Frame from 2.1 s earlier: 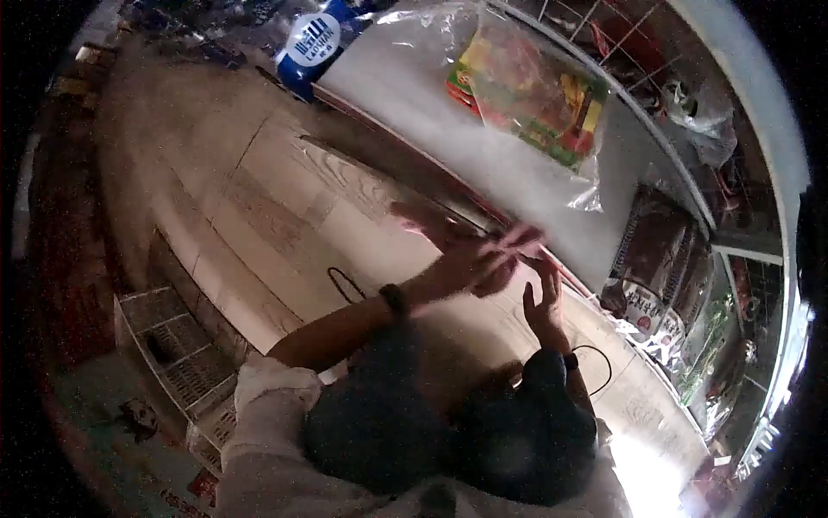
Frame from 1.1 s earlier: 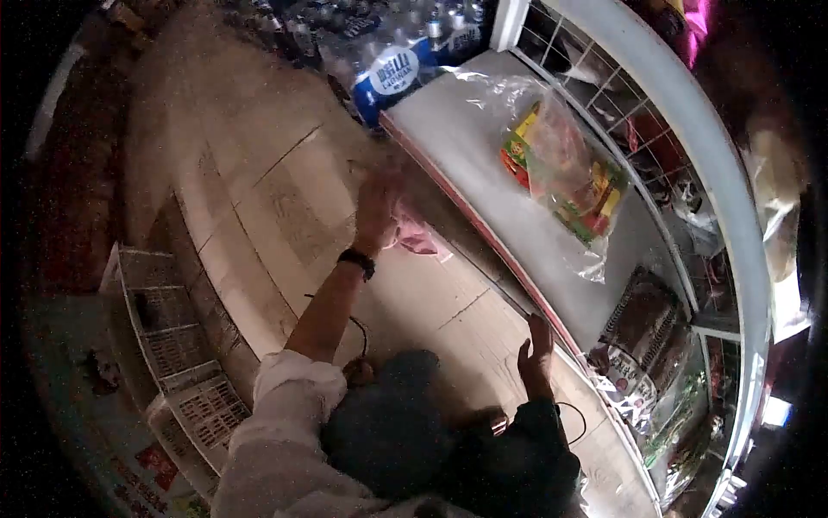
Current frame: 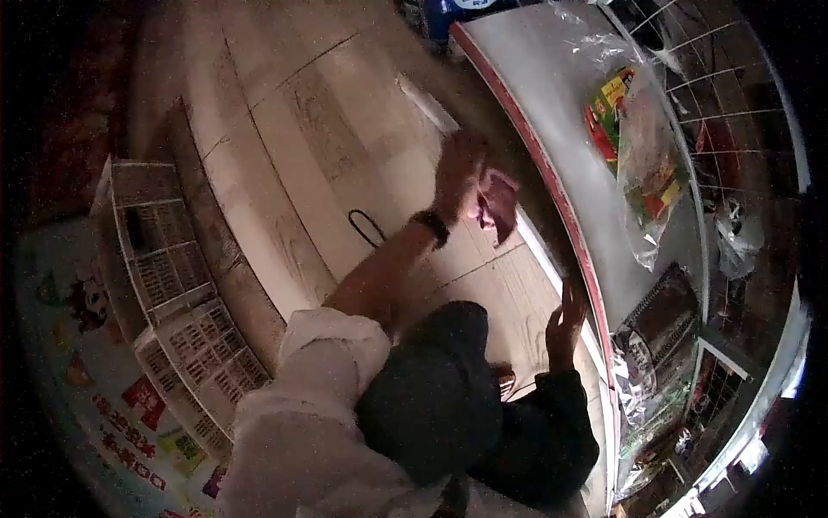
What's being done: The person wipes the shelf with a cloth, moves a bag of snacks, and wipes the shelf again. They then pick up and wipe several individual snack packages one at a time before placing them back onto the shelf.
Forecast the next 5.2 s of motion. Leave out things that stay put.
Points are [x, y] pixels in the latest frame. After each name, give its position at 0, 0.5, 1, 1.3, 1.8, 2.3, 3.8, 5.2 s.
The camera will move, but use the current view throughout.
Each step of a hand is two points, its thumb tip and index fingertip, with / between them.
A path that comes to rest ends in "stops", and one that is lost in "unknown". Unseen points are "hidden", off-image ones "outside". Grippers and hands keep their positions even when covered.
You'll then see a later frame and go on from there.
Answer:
pink cloth: [495, 202] [393, 99] [491, 243] [515, 244] [527, 241] [535, 232] [615, 311] [601, 271]
long white shelf base panel: [530, 240] [524, 224] [549, 246] [562, 250] [578, 255] [574, 235] [544, 204] [531, 193]
left hand: [484, 163]/[489, 144] [378, 76]/[374, 65] [499, 203]/[506, 206] [523, 207]/[534, 209] [546, 202]/[551, 203] [554, 197]/[559, 194] [500, 138]/[500, 114] [480, 117]/[483, 118]
right hand: [563, 310]/[567, 281] [563, 312]/[570, 281] [570, 298]/[575, 287] [577, 295]/[582, 285] [558, 316]/[565, 303] [571, 304]/[575, 289] [620, 318]/[624, 315] [573, 296]/[595, 277]

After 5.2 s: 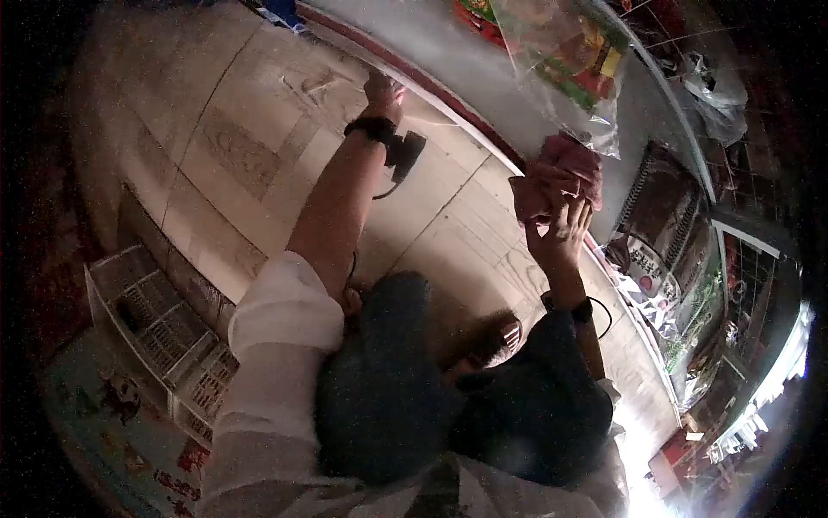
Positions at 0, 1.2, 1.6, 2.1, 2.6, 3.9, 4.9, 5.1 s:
long white shelf base panel: [463, 124] [483, 138] [514, 147] [524, 154] [521, 164] [491, 147] [501, 144] [505, 146]

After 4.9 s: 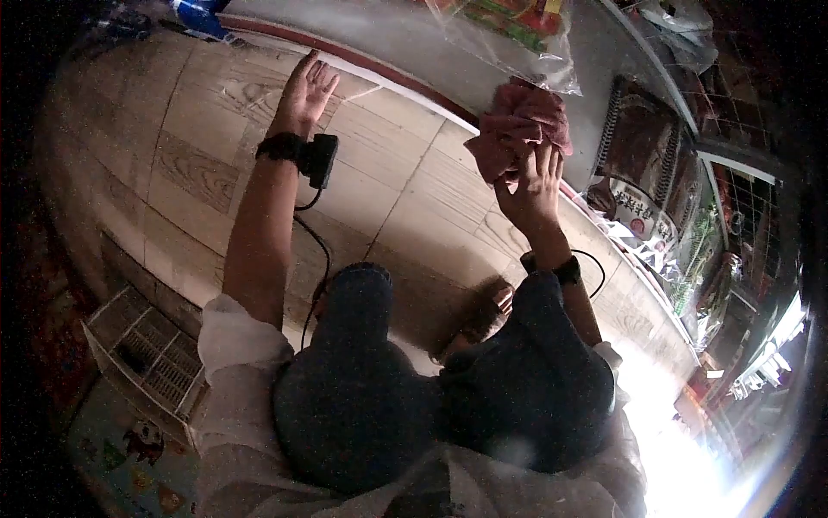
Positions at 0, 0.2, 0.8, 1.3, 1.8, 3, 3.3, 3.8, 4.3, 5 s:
pink cloth: [520, 127] [521, 127] [521, 128] [407, 66] [357, 68] [383, 16] [394, 22] outside outside outside
long white shelf base panel: [408, 95] [411, 95] [491, 130] stops
left hand: [312, 55]/[314, 53] [310, 58]/[313, 53] [302, 70]/[306, 60] [291, 46]/[288, 42] [322, 3]/outside [368, 16]/outside [363, 19]/outside outside outside outside
right hand: [505, 174]/[514, 142] [505, 173]/[513, 142] [506, 171]/[513, 138] [393, 95]/[380, 75] [352, 33]/[348, 39] [369, 24]/[360, 11] [353, 79]/[348, 69] [357, 63]/[339, 41] [359, 65]/[338, 43] [353, 64]/[344, 34]

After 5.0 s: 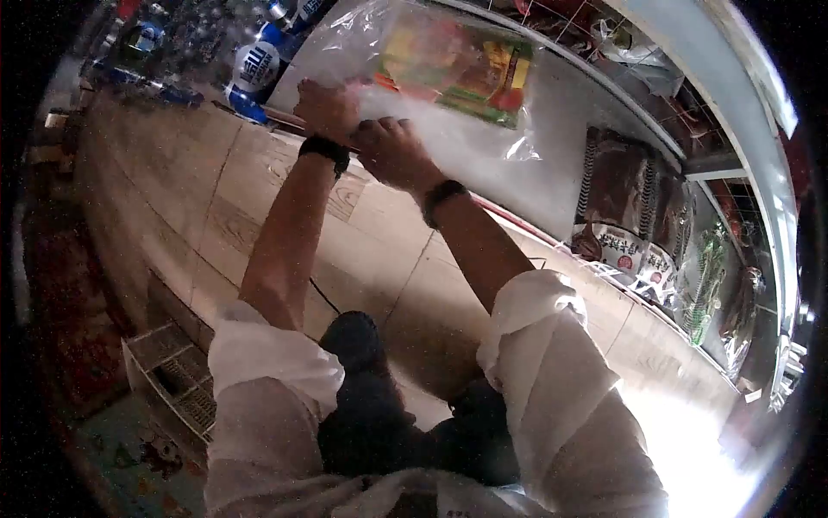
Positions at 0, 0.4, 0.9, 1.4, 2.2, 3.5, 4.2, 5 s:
pink cloth: [347, 97] [359, 91] [359, 98] [355, 96] [357, 97] [355, 56] [394, 77] [439, 87]
clear bag of yellow-green snacks: [455, 67] [457, 69] [463, 60] [460, 84] stops
bunch of dark brown snack packages: [634, 210] [634, 210] [634, 210] [634, 210] [610, 170] [472, 116] [468, 123] [477, 132]
left hand: [353, 97]/[339, 85] [350, 104]/[347, 92] [352, 99]/[364, 83] [351, 93]/[333, 87] [353, 94]/[330, 87] [341, 37]/[348, 34] [397, 46]/[381, 43] [420, 57]/[420, 53]
right hand: [367, 156]/[358, 133] [420, 128]/[415, 105] [429, 112]/[427, 87] [602, 161]/[583, 161] [680, 223]/[668, 226] [555, 115]/[546, 134] [528, 124]/[522, 139] [530, 124]/[532, 148]

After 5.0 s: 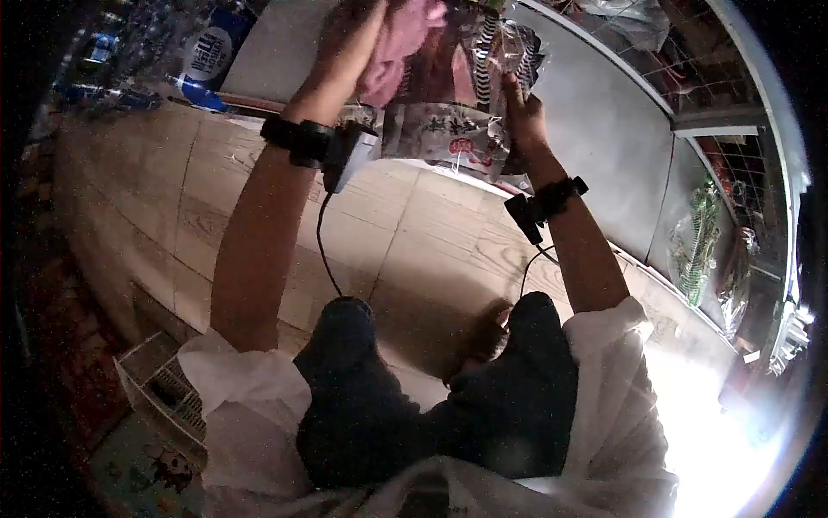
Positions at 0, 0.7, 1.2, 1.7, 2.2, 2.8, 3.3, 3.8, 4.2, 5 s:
pink cloth: [399, 44] [320, 78] [325, 79] [333, 77] [339, 81] [533, 172] [307, 191] [392, 135] [564, 97] [646, 184]
bunch of dark brown snack packages: [446, 91] [424, 90] [428, 90] [431, 91] [432, 96] [644, 158] [468, 145] [466, 149] [431, 158] [439, 155]
left hand: [373, 13]/[376, 11] [306, 50]/[306, 52] [313, 51]/[311, 52] [324, 49]/[321, 46] [334, 56]/[330, 55] [546, 161]/[539, 171] [315, 164]/[325, 162] [344, 136]/[347, 126] [366, 183]/[367, 164] [374, 175]/[386, 170]
right hand: [504, 77]/[509, 105] [508, 76]/[508, 110] [506, 77]/[505, 98] [503, 81]/[512, 93] [524, 81]/[520, 90] [690, 173]/[695, 150] [372, 159]/[364, 137] [398, 167]/[413, 123] [550, 122]/[555, 110] [636, 191]/[648, 163]

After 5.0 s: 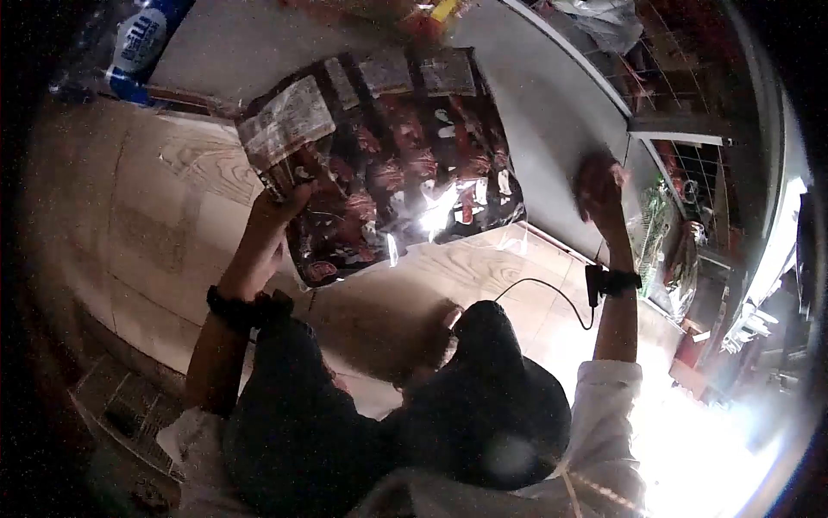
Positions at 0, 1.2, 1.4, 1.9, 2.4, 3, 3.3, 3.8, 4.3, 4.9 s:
pink cloth: [598, 184] [621, 200] [602, 194] [517, 60] [621, 237] [612, 247] [610, 248] [588, 156] [625, 177] [628, 240]
bunch of dark brown snack packages: [382, 162] [381, 167] [385, 167] [383, 170] [356, 173] [347, 189] [353, 182] stops
left hand: [307, 188]/[321, 178] [303, 200]/[314, 195] [307, 199]/[318, 189] [302, 207]/[312, 198] [285, 213]/[312, 197] [288, 229]/[304, 194] [301, 225]/[311, 192] [304, 223]/[318, 187] [300, 226]/[310, 196] [297, 217]/[317, 195]
right hand: [586, 191]/[602, 164] [609, 206]/[612, 202] [588, 208]/[590, 194] [516, 77]/[510, 48] [621, 214]/[635, 200] [610, 233]/[628, 218] [616, 232]/[630, 219] [589, 166]/[583, 143] [620, 196]/[628, 179] [605, 230]/[611, 200]

